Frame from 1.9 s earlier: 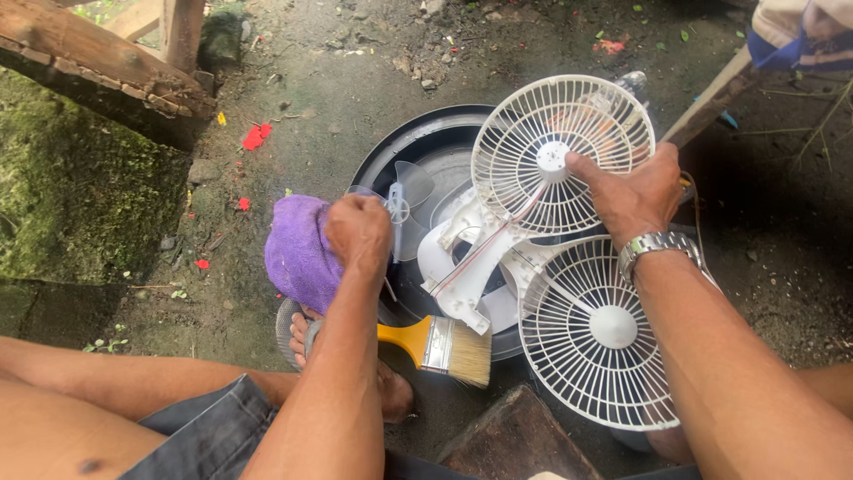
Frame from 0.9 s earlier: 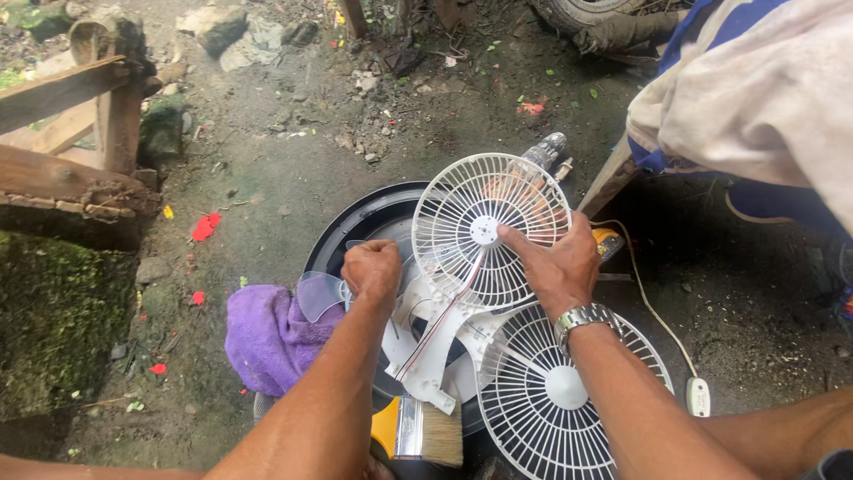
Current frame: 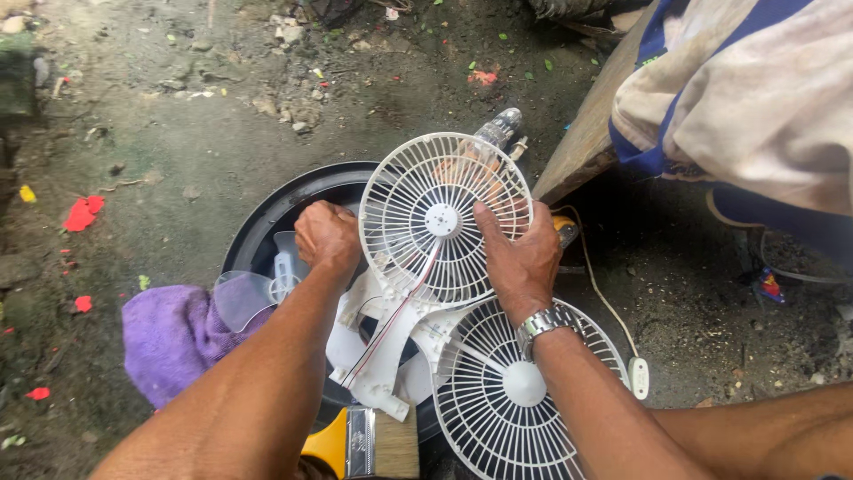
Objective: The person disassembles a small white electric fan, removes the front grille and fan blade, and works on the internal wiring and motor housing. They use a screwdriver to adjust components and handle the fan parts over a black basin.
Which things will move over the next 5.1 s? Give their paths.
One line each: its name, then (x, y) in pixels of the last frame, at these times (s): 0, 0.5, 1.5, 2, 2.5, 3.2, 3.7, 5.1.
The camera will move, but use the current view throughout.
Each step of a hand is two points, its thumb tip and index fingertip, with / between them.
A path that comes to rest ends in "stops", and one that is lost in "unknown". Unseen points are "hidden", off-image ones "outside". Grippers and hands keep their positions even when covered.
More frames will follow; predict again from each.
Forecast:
left hand: (344, 214)/(347, 216) (341, 188)/(339, 199) (422, 200)/(416, 207) (426, 200)/(418, 208) (422, 200)/(419, 210) (417, 197)/(411, 210) (420, 200)/(418, 216) (420, 225)/(431, 204)
right hand: (475, 208)/(503, 210) (457, 228)/(472, 208) (449, 232)/(467, 204) (449, 231)/(472, 199) (450, 231)/(473, 203) (448, 230)/(476, 208) (446, 230)/(477, 208) (452, 235)/(470, 220)

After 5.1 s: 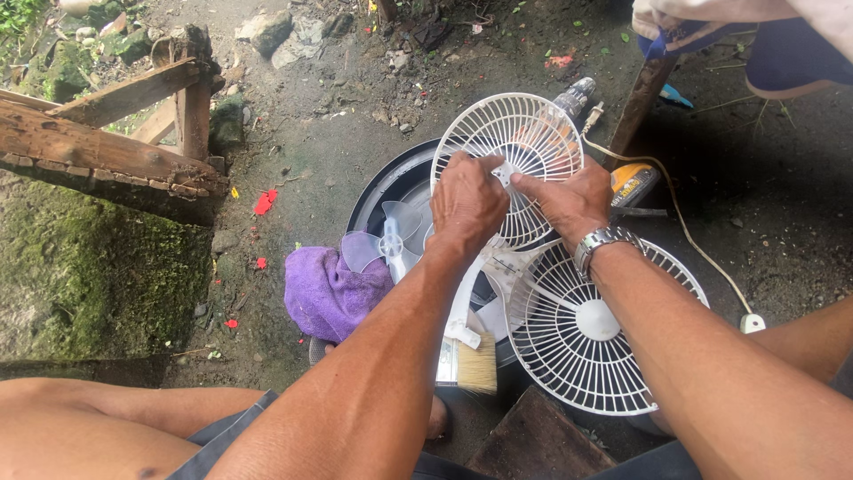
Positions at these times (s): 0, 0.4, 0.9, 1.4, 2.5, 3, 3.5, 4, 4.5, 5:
small screwdriver with purple-tipped handle: hidden hidden hidden (460, 124) (471, 137) (470, 131) (480, 131) (490, 132) hidden hidden
left hand: (486, 178)/(496, 160) (449, 149)/(455, 148) (438, 155)/(427, 173) (458, 113)/(462, 121) (470, 125)/(476, 127) (472, 126)/(466, 109) (484, 111)/(474, 104) (477, 107)/(480, 97) (479, 106)/(470, 97) (485, 99)/(482, 113)
right hand: (517, 183)/(536, 170) (519, 182)/(537, 172) (521, 182)/(535, 176) (522, 181)/(539, 173) (520, 183)/(539, 176) (521, 181)/(544, 175) (514, 181)/(541, 173) (525, 178)/(546, 178) (532, 175)/(548, 173) (534, 174)/(550, 175)

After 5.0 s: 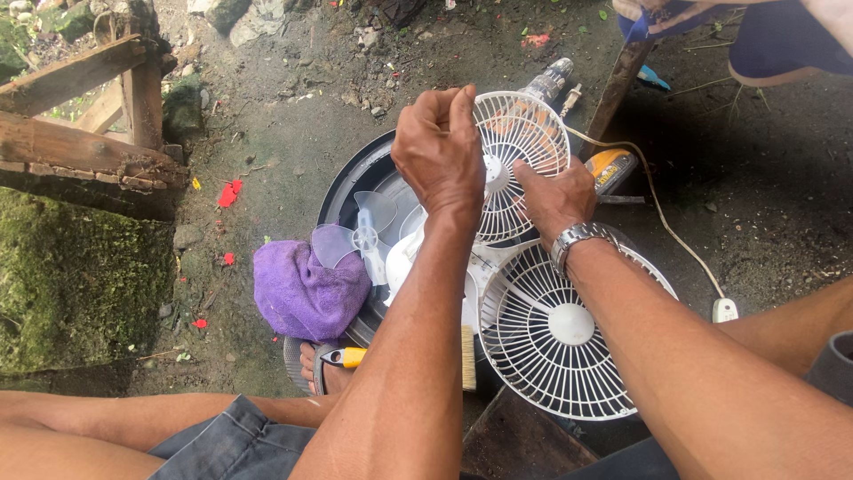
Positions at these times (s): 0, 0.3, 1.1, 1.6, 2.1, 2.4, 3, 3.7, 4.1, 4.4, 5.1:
left hand: (466, 92)/(463, 106) (457, 98)/(455, 88) (458, 102)/(460, 96) (467, 105)/(459, 97) (465, 98)/(468, 100) (454, 95)/(454, 83) (459, 96)/(464, 92) (459, 96)/(462, 91) stops
right hand: (519, 168)/(534, 169) (522, 170)/(533, 171) (526, 173)/(536, 172) (528, 171)/(540, 169) (521, 174)/(539, 167) (500, 162)/(537, 164) (495, 167)/(540, 160) stops

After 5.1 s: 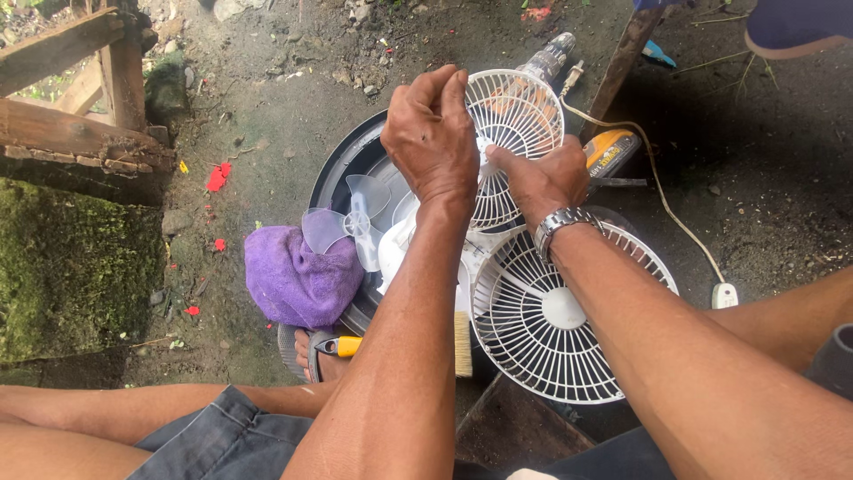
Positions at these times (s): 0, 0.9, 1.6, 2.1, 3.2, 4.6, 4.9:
small screwdriver with purple-tipped handle: hidden hidden (466, 112) (467, 110) (412, 152) (436, 134) (439, 119)
left hand: (453, 75)/(450, 76) (461, 73)/(455, 76) (447, 86)/(442, 81) (450, 86)/(446, 84) (392, 138)/(391, 134) (418, 112)/(414, 120) (432, 111)/(423, 120)
right hand: (488, 153)/(540, 146) (492, 150)/(540, 145) (492, 153)/(541, 146) (494, 153)/(541, 146) (537, 135)/(537, 142) (520, 144)/(530, 141) (494, 157)/(519, 143)

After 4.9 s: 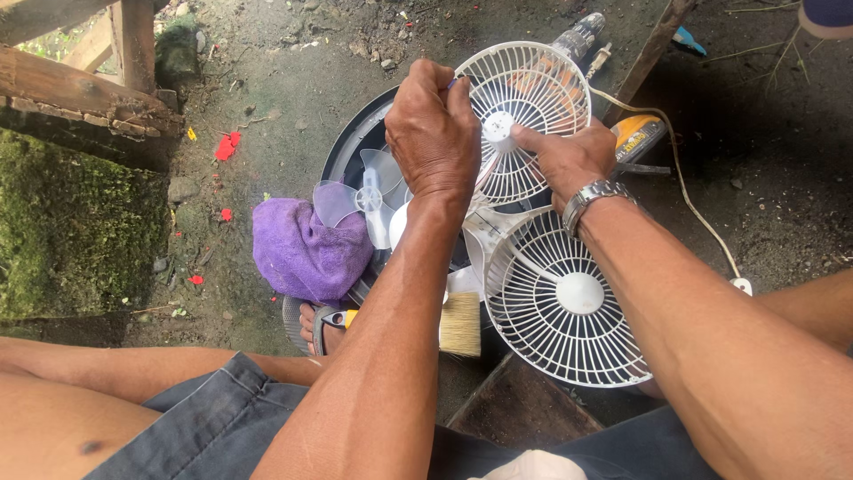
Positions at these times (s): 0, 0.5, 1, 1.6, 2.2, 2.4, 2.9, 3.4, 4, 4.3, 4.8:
white fan rear grille with motor and neck: (501, 137) (500, 135) (492, 131) (477, 93) (437, 85) (416, 78) (451, 62) (502, 31) (527, 26) (516, 27) (510, 25)
small screwdriver with purple-tipped handle: (467, 88) (452, 88) (378, 202) (385, 201) (392, 201) (394, 201) (390, 205) (387, 209) (399, 216) (369, 220) hidden
left hand: (459, 79)/(450, 87) (444, 82)/(444, 77) (340, 168)/(348, 155) (414, 221)/(415, 222) (435, 211)/(417, 191) (423, 201)/(419, 197) (433, 188)/(427, 182) (409, 215)/(413, 199) (426, 213)/(432, 206) (391, 213)/(384, 211) (444, 249)/(400, 265)
right hand: (517, 133)/(543, 120) (519, 132)/(540, 124) (532, 108)/(541, 97) (549, 51)/(540, 44) (505, 25)/(490, 35) (477, 53)/(450, 53) (424, 183)/(408, 163) (451, 131)/(440, 112) (462, 128)/(453, 100) stops

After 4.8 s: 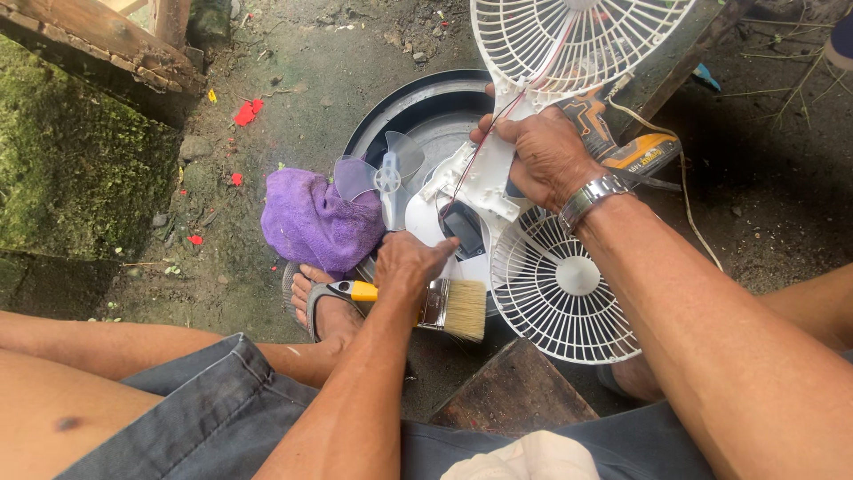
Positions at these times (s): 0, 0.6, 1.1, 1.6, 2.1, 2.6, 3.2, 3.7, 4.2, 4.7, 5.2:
white fan rear grille with motor and neck: (565, 27) (560, 33) (583, 34) (574, 34) (590, 42) (575, 45) (555, 51) (539, 52) (541, 54) (519, 56) (517, 54)
small screwdriver with purple-tipped handle: hidden hidden (410, 190) (423, 199) (420, 205) (426, 258) (434, 259) (435, 260) (437, 259) hidden hidden
left hand: (454, 243)/(405, 253) (439, 240)/(420, 254) (418, 200)/(421, 177) (452, 201)/(449, 197) (445, 201)/(443, 197) (441, 199)/(439, 193) (435, 185)/(431, 186) (439, 179)/(434, 179) (444, 184)/(433, 179) (442, 192)/(449, 201) (445, 206)/(445, 206)
right hand: (496, 124)/(489, 91) (497, 125)/(495, 102) (489, 131)/(503, 109) (492, 134)/(500, 112) (489, 127)/(492, 89) (493, 133)/(492, 101) (456, 154)/(464, 119) (461, 157)/(452, 141) (455, 176)/(463, 157) (468, 178)/(472, 160) (475, 179)/(479, 160)

